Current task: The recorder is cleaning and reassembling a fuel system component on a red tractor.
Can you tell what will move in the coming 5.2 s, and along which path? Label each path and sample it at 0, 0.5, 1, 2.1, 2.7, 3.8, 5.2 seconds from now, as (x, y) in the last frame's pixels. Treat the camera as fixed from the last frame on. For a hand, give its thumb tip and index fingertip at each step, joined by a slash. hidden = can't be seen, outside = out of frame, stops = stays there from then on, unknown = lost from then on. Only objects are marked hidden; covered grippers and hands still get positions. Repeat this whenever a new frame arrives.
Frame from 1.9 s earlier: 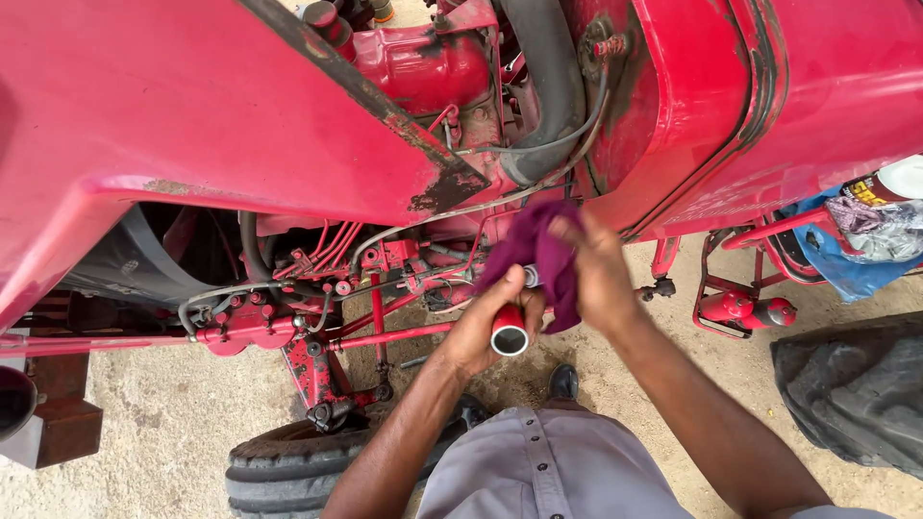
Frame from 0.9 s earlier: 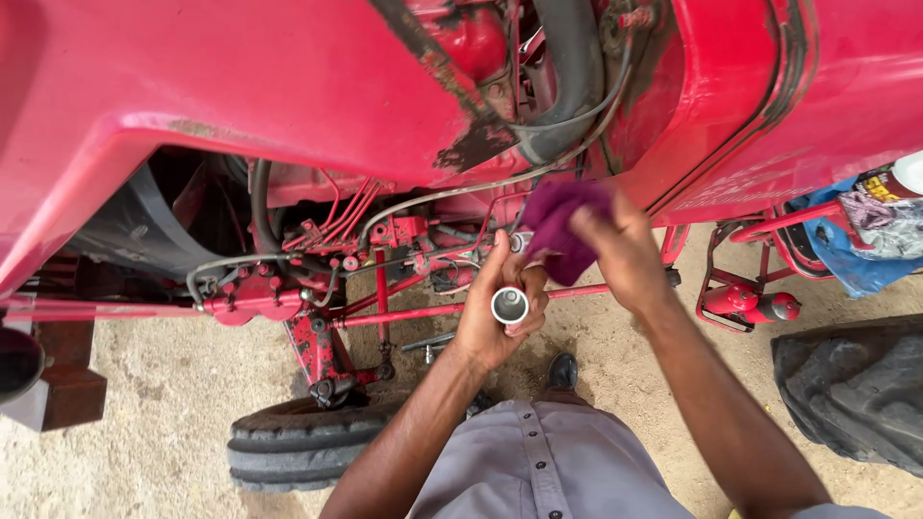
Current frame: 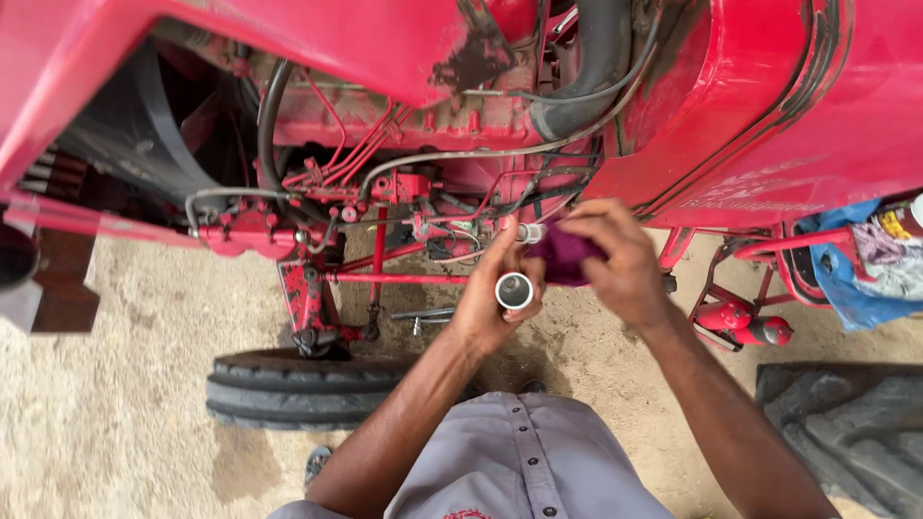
purple cloth rag: (565, 252) (552, 308) (600, 357) (556, 318) (492, 315) (395, 260) (421, 283)
small red metal filter bowl: (513, 291) (533, 289) (522, 307) (484, 315) (461, 279) (440, 310) (450, 251)
white plastic filter strainer: (531, 232) (511, 227) (510, 272) (513, 315) (466, 276) (442, 305) (448, 248)
left hand: (503, 220)/(541, 252) (505, 234)/(524, 233) (553, 291)/(505, 245) (450, 270)/(487, 269) (430, 281)/(487, 265) (392, 263)/(392, 252) (385, 200)/(360, 200)
right hand: (589, 252)/(568, 226) (573, 323)/(553, 296) (588, 308)/(582, 333) (524, 329)/(518, 299) (459, 302)/(459, 273) (444, 317)/(440, 309) (452, 260)/(448, 250)

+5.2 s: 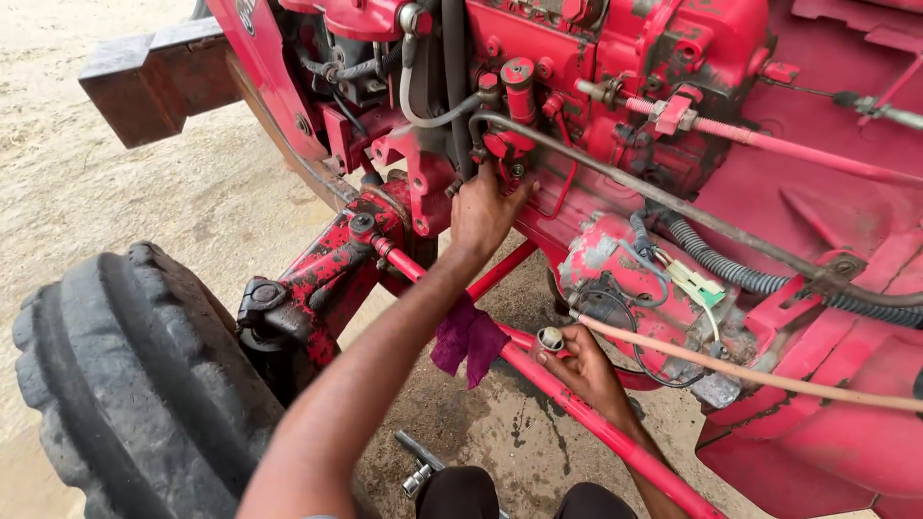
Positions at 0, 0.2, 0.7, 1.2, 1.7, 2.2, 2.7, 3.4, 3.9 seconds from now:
small red metal filter bowl: (549, 343) (548, 344) (537, 339) (514, 266) (522, 207) (523, 182) stops
white plastic filter strainer: (551, 336) (549, 339) (538, 332) (516, 255) (521, 197) (523, 171) hidden hidden hidden
left hand: (535, 185)/(500, 167) (526, 183)/(504, 171) (524, 179)/(501, 169) (504, 168)/(488, 169) (492, 168)/(473, 168) (495, 168)/(486, 183) stops
right hand: (543, 358)/(548, 340) (544, 358)/(550, 341) (534, 351)/(537, 333) (519, 275)/(512, 261) (538, 216)/(535, 199) (528, 197)/(533, 170) (533, 192)/(533, 169) (534, 187)/(535, 163) (534, 185)/(535, 161)

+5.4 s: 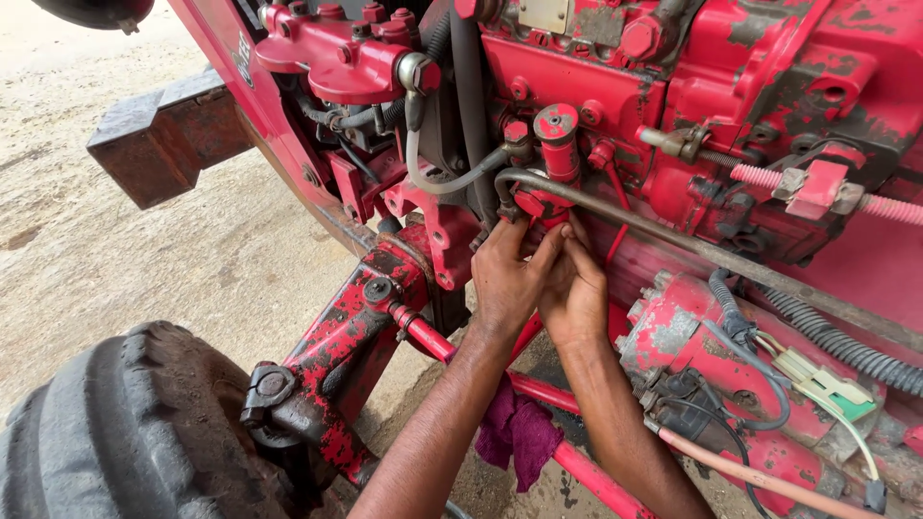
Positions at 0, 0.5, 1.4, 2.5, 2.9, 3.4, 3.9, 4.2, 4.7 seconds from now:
right hand: (571, 233)/(561, 200) (585, 225)/(556, 209) (583, 235)/(556, 217) (586, 229)/(554, 211) (584, 233)/(548, 213) (582, 230)/(545, 210) (588, 225)/(549, 204) stops

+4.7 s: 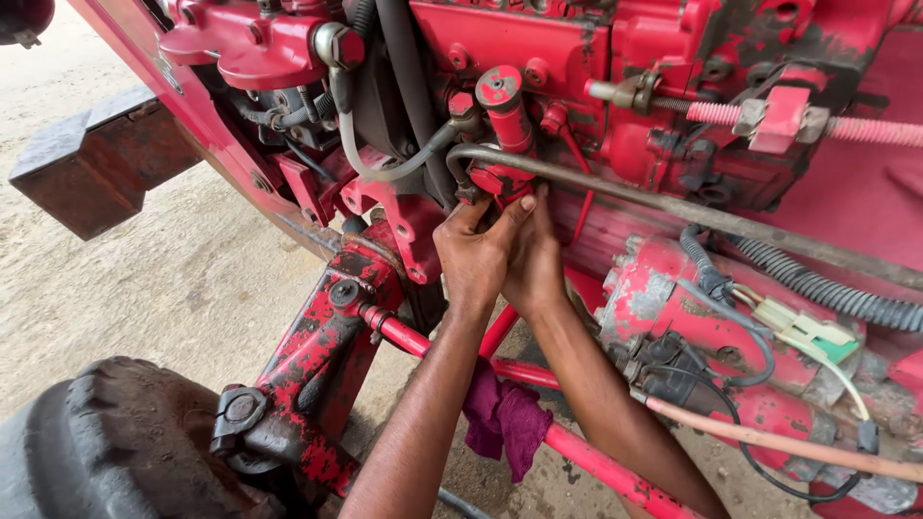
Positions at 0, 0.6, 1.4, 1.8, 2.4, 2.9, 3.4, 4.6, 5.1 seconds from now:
left hand: (528, 203)/(509, 196) (499, 209)/(500, 206) (493, 199)/(503, 204) (495, 201)/(503, 210) (497, 200)/(503, 205) (495, 202)/(498, 200) (497, 204)/(498, 206) (501, 204)/(504, 211) (490, 210)/(501, 220)
right hand: (546, 193)/(500, 174) (544, 191)/(499, 189) (546, 189)/(504, 187) (547, 198)/(508, 203) (545, 204)/(503, 197) (545, 204)/(506, 192) (547, 204)/(507, 181) (554, 206)/(512, 182) (538, 212)/(499, 196)

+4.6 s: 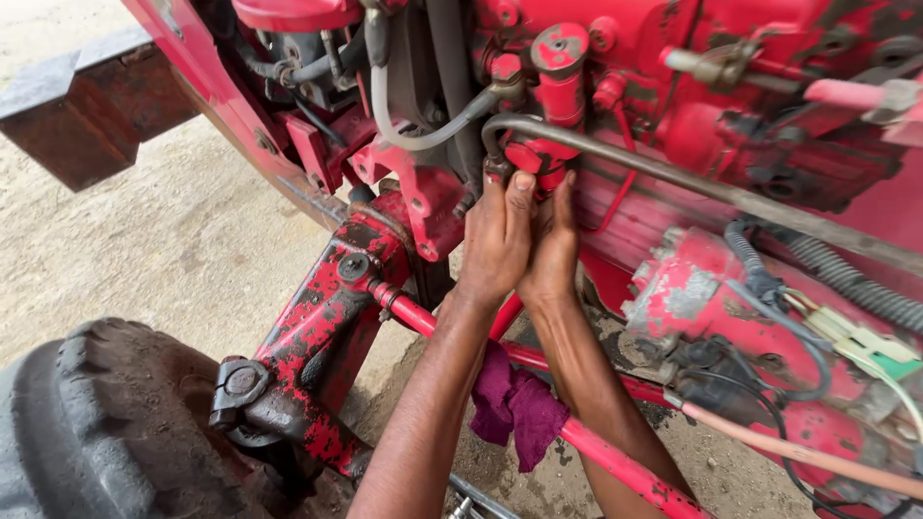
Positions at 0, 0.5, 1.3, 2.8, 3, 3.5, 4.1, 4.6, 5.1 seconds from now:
purple cloth rag: (515, 405) (515, 405) (515, 405) (532, 195) (528, 197) (522, 193) (521, 202) (504, 224) (515, 216)
small red metal filter bowl: (549, 179) (540, 182) (513, 173) stops
left hand: (522, 174)/(522, 183) (510, 179)/(518, 192) (504, 175)/(500, 174) (466, 212)/(469, 216) (465, 211)/(477, 213) (462, 213)/(474, 214) (458, 212)/(472, 216) (462, 214)/(472, 224) (451, 213)/(463, 215)
right hand: (576, 180)/(532, 152) (559, 186)/(517, 166) (546, 236)/(509, 242) (517, 204)/(545, 174) (506, 209)/(549, 167) (528, 206)/(540, 152) (522, 196)/(540, 159) (513, 252)/(516, 223) (503, 253)/(524, 196)

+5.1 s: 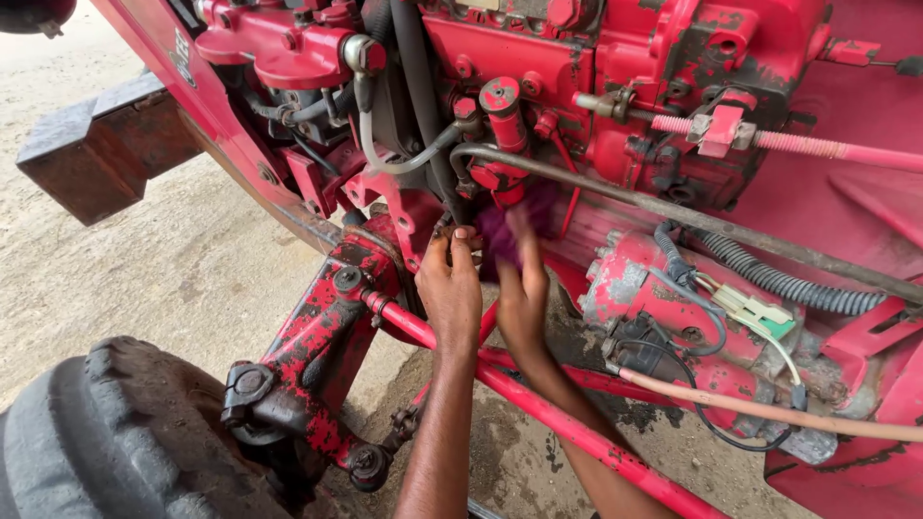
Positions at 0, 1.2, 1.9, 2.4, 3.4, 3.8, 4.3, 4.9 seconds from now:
purple cloth rag: (512, 231) (517, 248) (504, 223) (513, 289) (538, 219) (530, 243) (510, 246) (525, 252)
left hand: (456, 230)/(467, 232) (448, 238)/(455, 226) (462, 242)/(467, 227) (499, 244)/(499, 202) (457, 233)/(462, 209) (447, 230)/(451, 206) (449, 232)/(455, 207) (523, 292)/(512, 286)
right hand: (503, 264)/(519, 214) (519, 268)/(518, 240) (502, 238)/(520, 210) (523, 284)/(516, 271) (493, 215)/(520, 171) (527, 252)/(519, 236) (495, 263)/(501, 224) (512, 241)/(520, 247)

